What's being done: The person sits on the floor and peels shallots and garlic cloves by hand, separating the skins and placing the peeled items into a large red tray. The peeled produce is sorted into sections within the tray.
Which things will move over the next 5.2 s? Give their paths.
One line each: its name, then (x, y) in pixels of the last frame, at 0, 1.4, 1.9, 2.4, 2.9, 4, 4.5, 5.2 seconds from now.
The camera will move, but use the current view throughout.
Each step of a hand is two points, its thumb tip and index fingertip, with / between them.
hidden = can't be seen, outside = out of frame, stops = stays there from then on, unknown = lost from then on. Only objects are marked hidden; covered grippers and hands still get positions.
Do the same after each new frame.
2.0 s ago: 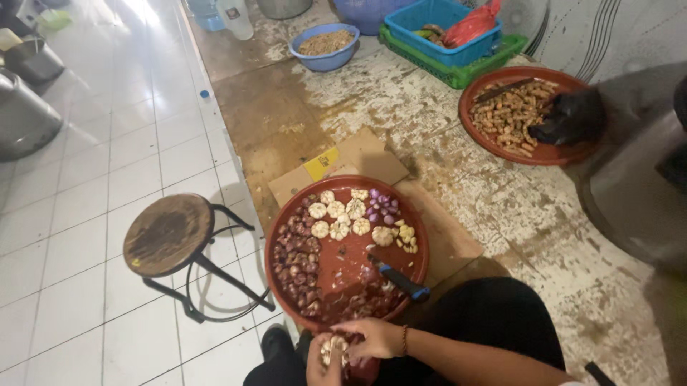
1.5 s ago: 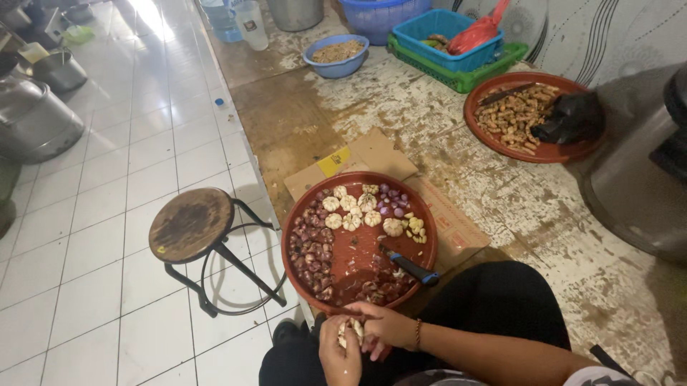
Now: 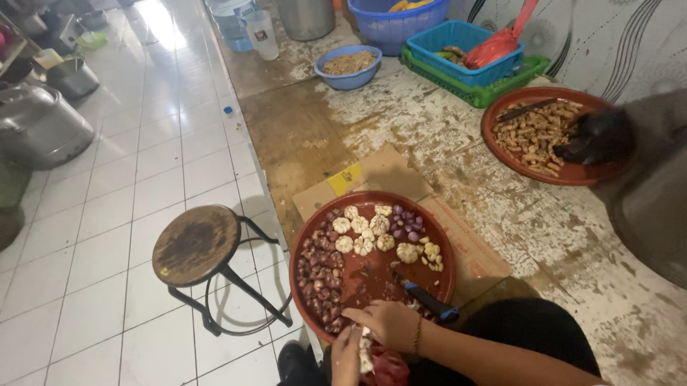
garlic bulb: (365, 352) (367, 315) (366, 315) (366, 317) (366, 311) (358, 302) (360, 295) (360, 293)
left hand: (360, 329)/(366, 327) (364, 316)/(369, 313) (364, 319)/(369, 312) (363, 313)/(370, 312) (365, 320)/(367, 314) (355, 305)/(356, 312) (362, 295)/(358, 298) (350, 289)/(353, 288)
right hand: (365, 333)/(345, 311) (367, 289)/(361, 277) (371, 293)/(356, 281) (373, 289)/(361, 285) (367, 296)/(358, 279) (377, 293)/(370, 276) (367, 288)/(363, 271) (363, 290)/(352, 273)

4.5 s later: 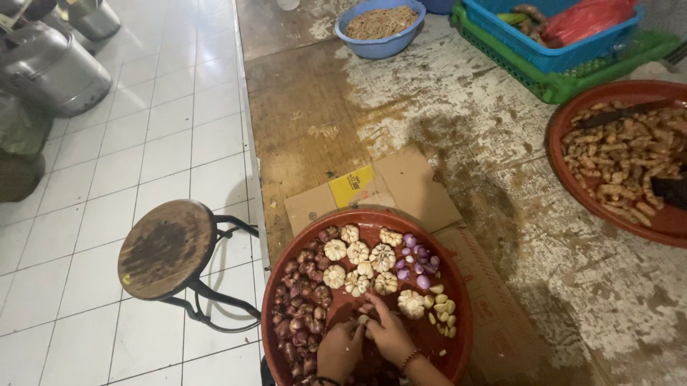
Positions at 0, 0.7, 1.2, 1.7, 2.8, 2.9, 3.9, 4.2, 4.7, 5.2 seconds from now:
garlic bulb: (359, 326) (355, 333) (352, 330) (345, 330) (366, 304) (361, 307) (362, 324) stops
left hand: (360, 327)/(356, 327) (345, 322)/(350, 317) (345, 324)/(351, 317) (323, 320)/(335, 314) (370, 329)/(364, 304) (368, 325)/(359, 300) (357, 330)/(364, 315) (351, 333)/(360, 314) (361, 337)/(368, 319) (363, 337)/(361, 322)
right hand: (367, 320)/(367, 294) (357, 342)/(347, 310) (360, 343)/(351, 309) (369, 328)/(369, 296) (372, 310)/(385, 279) (370, 311)/(382, 281) (371, 331)/(365, 292) (369, 334)/(362, 299) (377, 325)/(370, 292) (370, 330)/(366, 296)

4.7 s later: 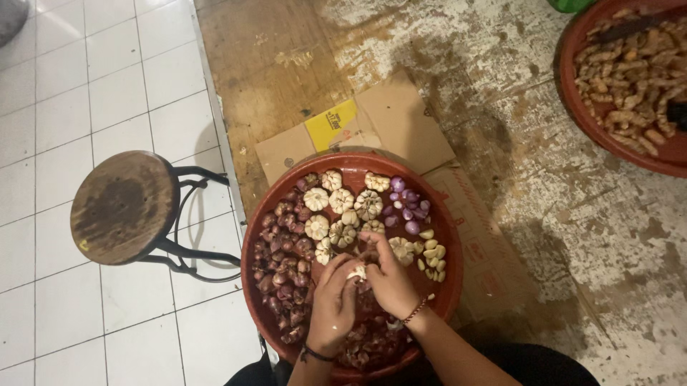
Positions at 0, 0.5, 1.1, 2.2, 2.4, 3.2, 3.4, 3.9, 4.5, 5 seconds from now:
knife with blue and black handle: (409, 331) (409, 331) (409, 331) (409, 331) (409, 331) (409, 331) (412, 336) (398, 368) outside outside
garlic clove: hidden hidden hidden hidden (327, 268) (283, 349) (275, 364) (296, 371) (310, 356) (332, 344)
left hand: (352, 280)/(358, 262) (354, 281)/(351, 266) (348, 275)/(349, 255) (357, 274)/(350, 266) (328, 271)/(322, 258) (277, 356)/(280, 345) (263, 371)/(268, 360) (286, 378)/(288, 369) (308, 371)/(305, 344) (334, 352)/(332, 332)
right hand: (369, 266)/(360, 234) (362, 272)/(357, 238) (356, 275)/(356, 236) (371, 253)/(371, 241) (368, 251)/(365, 241) (377, 273)/(375, 252) (387, 290)/(396, 250) (400, 276)/(397, 249) (373, 355)/(367, 332) (358, 374)/(344, 339)

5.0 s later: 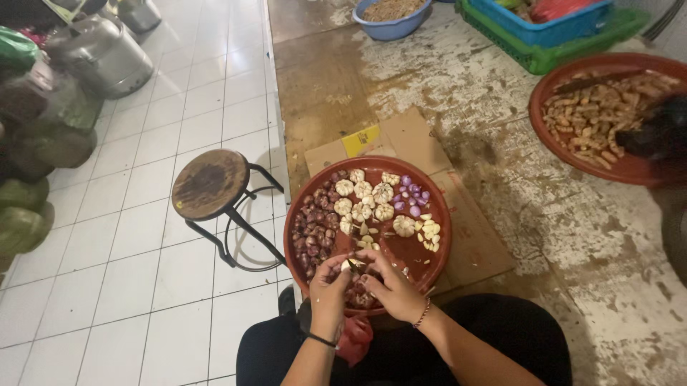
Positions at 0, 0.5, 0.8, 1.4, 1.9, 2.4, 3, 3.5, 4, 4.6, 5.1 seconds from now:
knife with blue and black handle: (363, 268) (364, 265) (362, 264) (363, 265) (365, 267) (368, 271) (367, 276) (386, 287) (387, 285) (390, 279) (368, 259)
garlic clove: (347, 265) (349, 266) (347, 267) (350, 268) (353, 272) (358, 274) (356, 277) (361, 269) (365, 271) (332, 260) (333, 265)
left hand: (348, 269)/(348, 257) (350, 269)/(350, 260) (351, 269)/(349, 259) (354, 270)/(349, 259) (356, 275)/(355, 266) (360, 280)/(362, 263) (352, 288)/(356, 251) (352, 272)/(356, 264) (368, 283)/(361, 259) (330, 264)/(335, 255) (332, 267)/(333, 260)
right hand: (364, 280)/(356, 256) (363, 275)/(360, 260) (362, 275)/(359, 257) (365, 276)/(361, 261) (367, 279)/(363, 266) (369, 276)/(365, 268) (367, 281)/(366, 281) (380, 269)/(362, 260) (381, 268)/(365, 265) (384, 264)/(370, 262) (378, 272)/(365, 258)

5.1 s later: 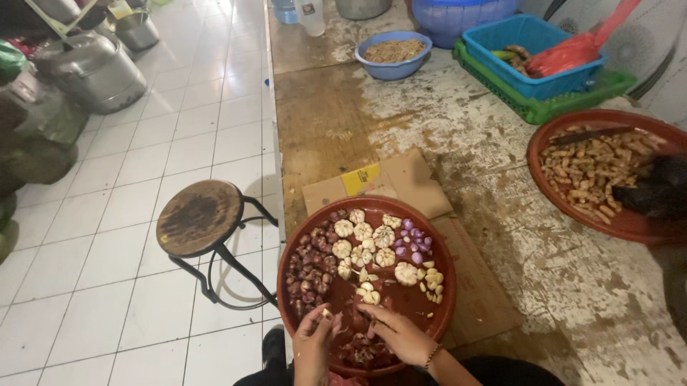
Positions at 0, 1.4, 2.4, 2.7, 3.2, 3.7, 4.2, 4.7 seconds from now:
knife with blue and black handle: (366, 311) (360, 327) (367, 312) (369, 324) (359, 326) (358, 325) (372, 342) (384, 365)
garlic clove: (326, 313) (351, 320) (344, 313) (331, 309) (346, 316) (344, 319) (350, 318) (343, 316)
left hand: (326, 316)/(326, 307) (350, 328)/(350, 311) (335, 316)/(343, 306) (321, 316)/(329, 305) (341, 324)/(346, 307) (343, 324)/(346, 307) (344, 328)/(343, 318) (340, 327)/(335, 311)
right hand: (375, 324)/(361, 306) (365, 335)/(357, 320) (373, 319)/(367, 306) (374, 331)/(365, 315) (362, 337)/(354, 309) (361, 335)/(354, 318) (364, 324)/(357, 311) (368, 328)/(358, 311)

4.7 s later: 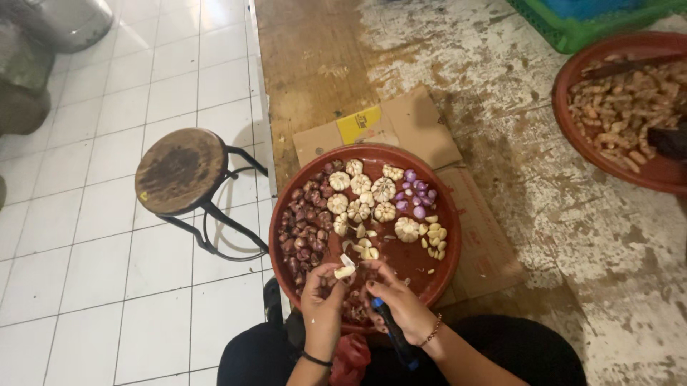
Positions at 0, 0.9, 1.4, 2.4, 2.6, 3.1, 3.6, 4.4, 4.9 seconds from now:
knife with blue and black handle: (386, 320) (365, 284) (356, 285) (368, 283) (360, 283) stops
right hand: (370, 284)/(360, 267) (369, 293)/(364, 281) (362, 295)/(357, 274) (367, 290)/(363, 281) (363, 292)/(359, 273) stops

